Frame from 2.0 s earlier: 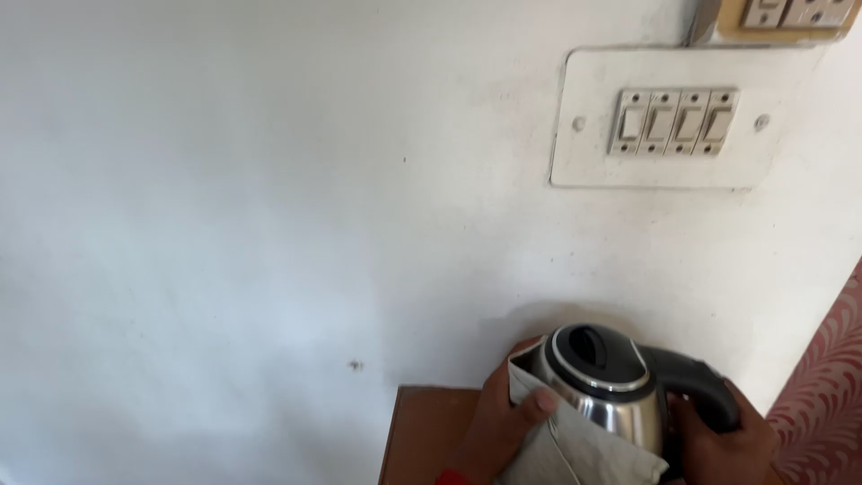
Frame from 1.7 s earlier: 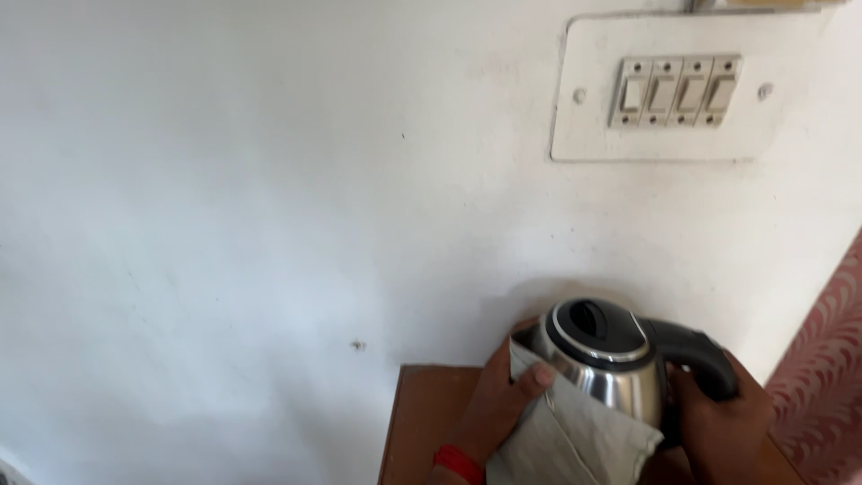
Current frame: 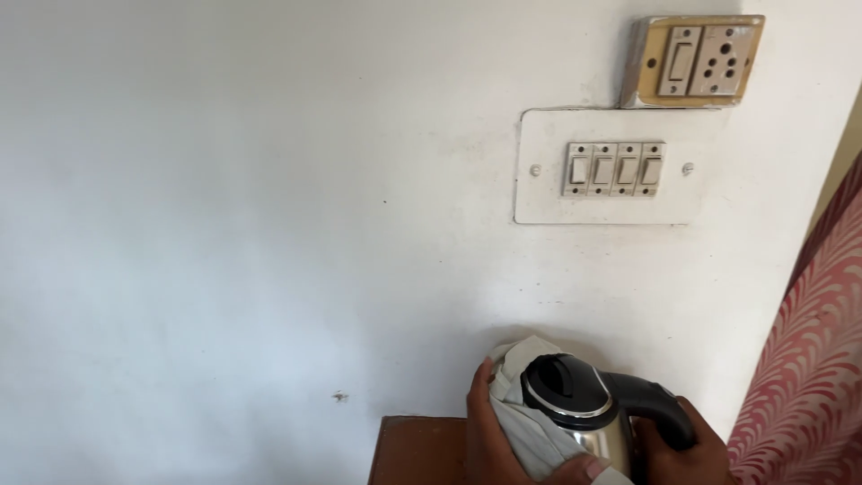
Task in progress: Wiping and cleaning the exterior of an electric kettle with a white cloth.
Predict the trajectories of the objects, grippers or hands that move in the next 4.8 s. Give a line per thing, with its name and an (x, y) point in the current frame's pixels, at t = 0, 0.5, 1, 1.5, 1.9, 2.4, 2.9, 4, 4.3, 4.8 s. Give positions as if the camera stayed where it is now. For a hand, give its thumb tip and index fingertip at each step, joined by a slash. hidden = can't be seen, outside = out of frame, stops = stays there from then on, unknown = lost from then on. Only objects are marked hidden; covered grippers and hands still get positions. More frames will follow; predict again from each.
stainless steel electric kettle: (575, 426) (568, 431) (561, 434) (563, 444) (568, 443) (571, 429) (568, 436) (571, 425) stops
white cloth: hidden (522, 473) (509, 482) (524, 473) (518, 451) (545, 483) (554, 484) outside (558, 480) (553, 473)

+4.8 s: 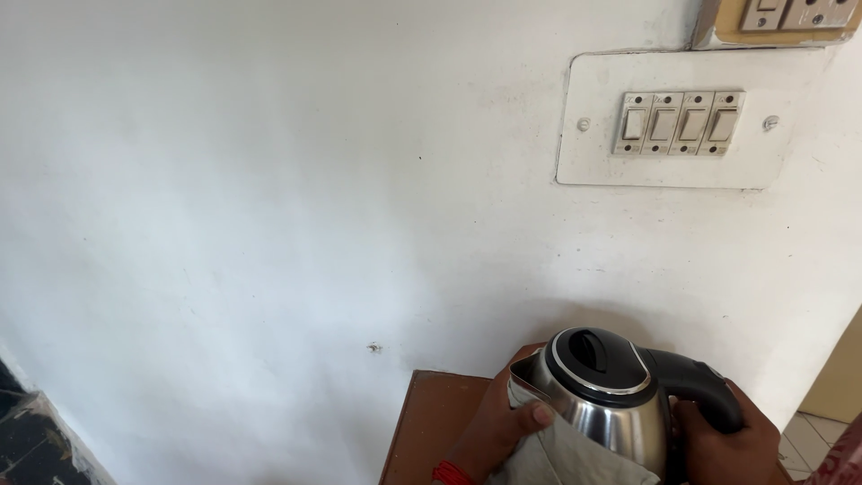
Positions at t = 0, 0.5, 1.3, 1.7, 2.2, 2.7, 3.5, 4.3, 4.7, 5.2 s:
left hand: (545, 405)/(555, 350) (565, 401)/(566, 336) (563, 407)/(565, 337) (560, 404)/(565, 339) (565, 401)/(568, 338) (569, 401)/(571, 337) (580, 393)/(570, 330) (562, 392)/(569, 343) (573, 401)/(569, 338) (569, 404)/(567, 335)
right hand: (680, 403)/(686, 384) (680, 396)/(688, 383) (682, 400)/(690, 384) (682, 397)/(688, 381) (685, 396)/(692, 383) (688, 393)/(690, 381) (679, 391)/(691, 380) (685, 378)/(714, 363) (682, 381)/(693, 370) (683, 379)/(694, 366)

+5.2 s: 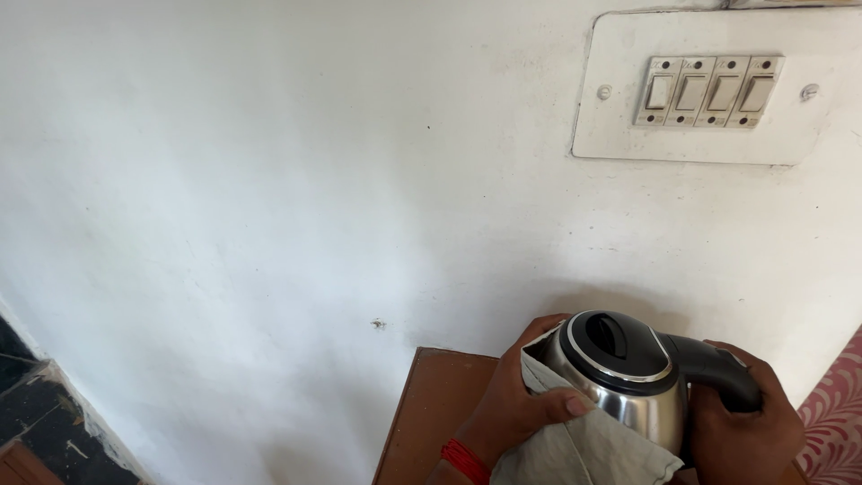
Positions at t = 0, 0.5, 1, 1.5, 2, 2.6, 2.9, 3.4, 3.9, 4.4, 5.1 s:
left hand: (581, 399)/(578, 321) (579, 398)/(576, 320) (574, 399)/(578, 324) (576, 398)/(583, 327) (583, 405)/(586, 326) (571, 398)/(581, 327) (571, 395)/(574, 329) (559, 386)/(559, 333) (608, 380)/(590, 312) (591, 379)/(585, 313) (566, 396)/(573, 319)

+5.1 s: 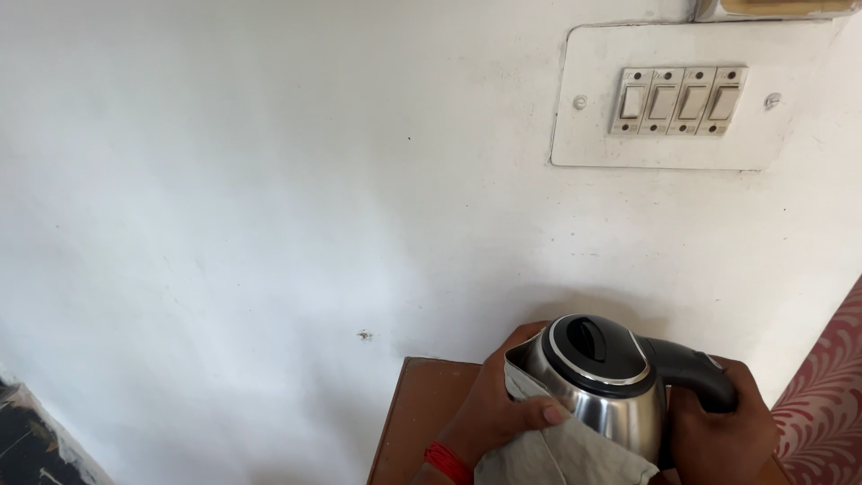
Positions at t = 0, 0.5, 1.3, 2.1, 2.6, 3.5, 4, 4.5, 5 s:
left hand: (555, 402)/(560, 322) (554, 398)/(561, 323) (559, 397)/(565, 320) (570, 408)/(564, 326) (551, 414)/(553, 337) (558, 413)/(543, 332) (554, 420)/(553, 331) (549, 416)/(551, 331) (556, 415)/(556, 327)
right hand: (681, 371)/(696, 364) (682, 377)/(700, 366) (692, 389)/(706, 372) (696, 401)/(690, 394) (691, 394)/(684, 390) (686, 390)/(683, 384) (690, 389)/(688, 386) (687, 387)/(684, 383) (689, 387)/(693, 377)

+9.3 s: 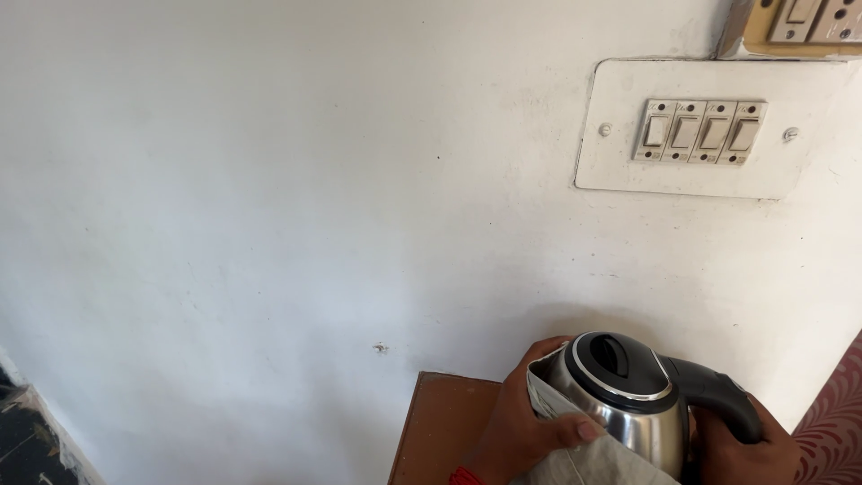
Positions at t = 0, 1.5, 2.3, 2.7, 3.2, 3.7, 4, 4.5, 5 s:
right hand: (703, 398)/(709, 387) (702, 405)/(705, 402) (705, 409)/(711, 398) (699, 407)/(704, 395) (709, 403)/(710, 397) (724, 407)/(729, 397) (705, 409)/(707, 401) stops

